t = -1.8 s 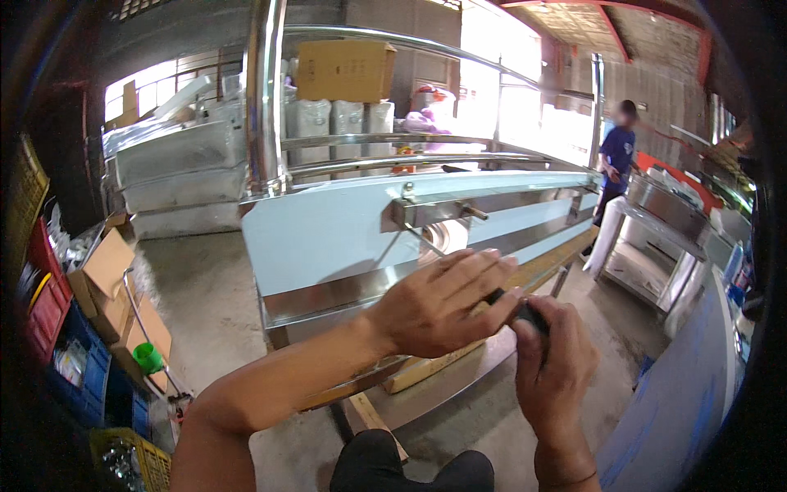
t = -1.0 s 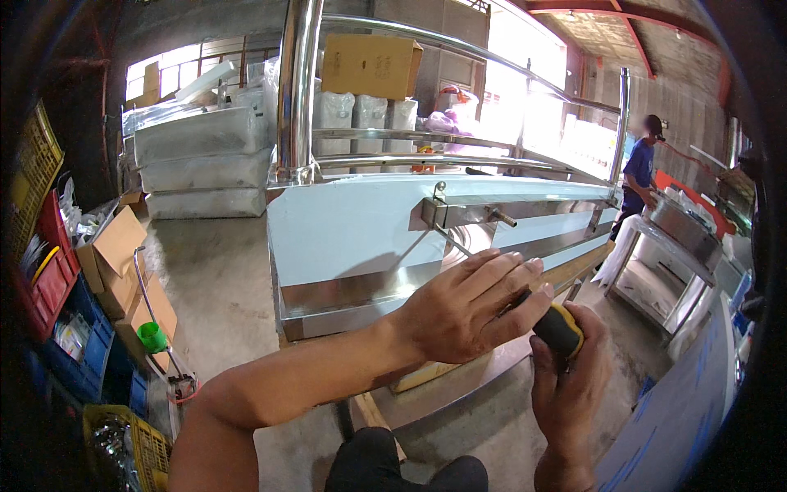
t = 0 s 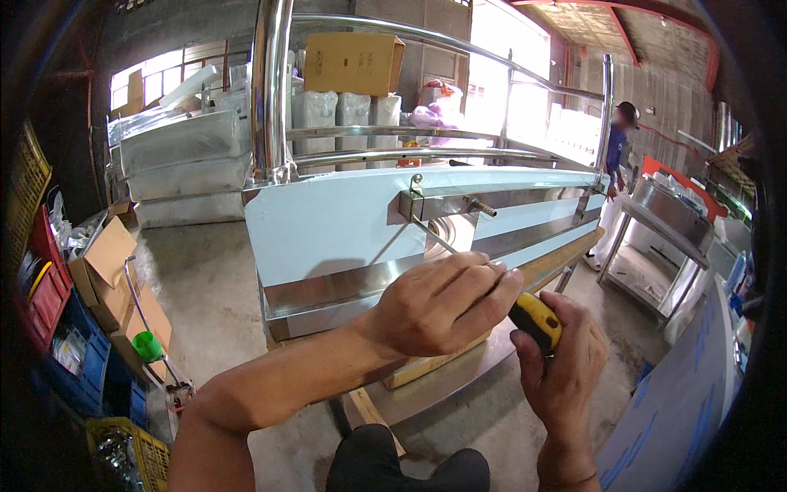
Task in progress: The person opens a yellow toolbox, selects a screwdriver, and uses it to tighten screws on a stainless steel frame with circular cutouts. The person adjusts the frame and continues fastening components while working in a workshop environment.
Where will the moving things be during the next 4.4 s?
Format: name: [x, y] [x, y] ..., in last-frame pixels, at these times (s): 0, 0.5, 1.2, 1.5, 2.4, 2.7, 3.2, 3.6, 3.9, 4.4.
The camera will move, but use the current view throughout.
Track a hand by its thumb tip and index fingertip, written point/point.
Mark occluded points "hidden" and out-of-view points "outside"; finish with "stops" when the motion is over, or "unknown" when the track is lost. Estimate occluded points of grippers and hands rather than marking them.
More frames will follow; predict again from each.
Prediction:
black and yellow screwdriver: [512, 299] [498, 284] [486, 266] [482, 271] [682, 227] [699, 246] [670, 183] [618, 200] [600, 212] [611, 165]
left hand: [496, 296]/[518, 272] [493, 271]/[490, 226] [388, 154]/[354, 181] [389, 152]/[353, 174] [352, 201]/[329, 211] [358, 235]/[339, 226] [354, 203]/[324, 224] [512, 153]/[501, 163] [587, 194]/[582, 199] [601, 175]/[597, 178]
right hand: [502, 338]/[545, 298] [517, 329]/[544, 290] [517, 297]/[529, 282] [499, 305]/[521, 291] [689, 247]/[669, 242] [717, 250]/[691, 266] [691, 184]/[670, 202] [633, 207]/[626, 206] [610, 218]/[608, 217] [609, 170]/[611, 173]

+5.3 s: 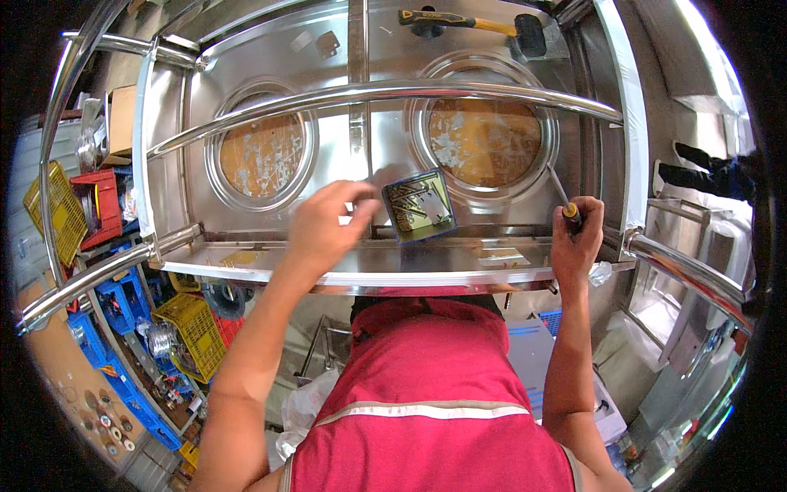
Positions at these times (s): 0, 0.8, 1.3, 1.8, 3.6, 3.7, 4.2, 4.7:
black and yellow screwdriver: [569, 209] [582, 198] [585, 221] [594, 219] [585, 210] stops
small metal plate: [432, 204] [423, 200] [350, 98] [305, 42] hidden hidden [409, 203] [409, 203]
left hand: [370, 208]/[366, 195] [414, 217]/[405, 194] [414, 203]/[400, 176] [308, 52]/[295, 43] [436, 216]/[433, 196] [437, 211]/[432, 192] [475, 26]/[469, 11] [485, 25]/[483, 7]
right hand: [561, 207]/[576, 204] [569, 200]/[573, 206] [573, 221]/[581, 220] [586, 222]/[592, 222] [579, 221]/[586, 218] stops

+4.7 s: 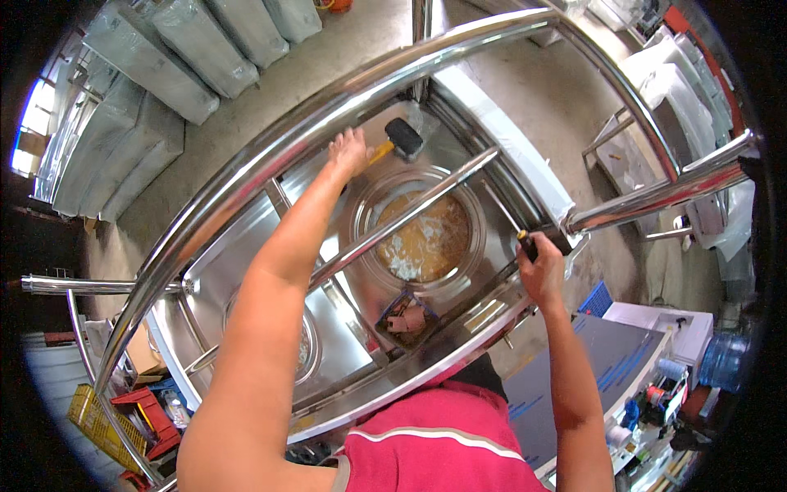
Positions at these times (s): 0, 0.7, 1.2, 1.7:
black and yellow screwdriver: [521, 234] [531, 232] [522, 251] [559, 272]
rubber mallet with yellow handle: [378, 151] [378, 157] [346, 176] [509, 335]
left hand: [368, 151]/[358, 136] [371, 171]/[367, 160] [339, 197]/[329, 198] [511, 363]/[500, 362]
right hand: [520, 249]/[528, 241] [523, 241]/[535, 227] [513, 246]/[525, 249] [546, 257]/[544, 247]

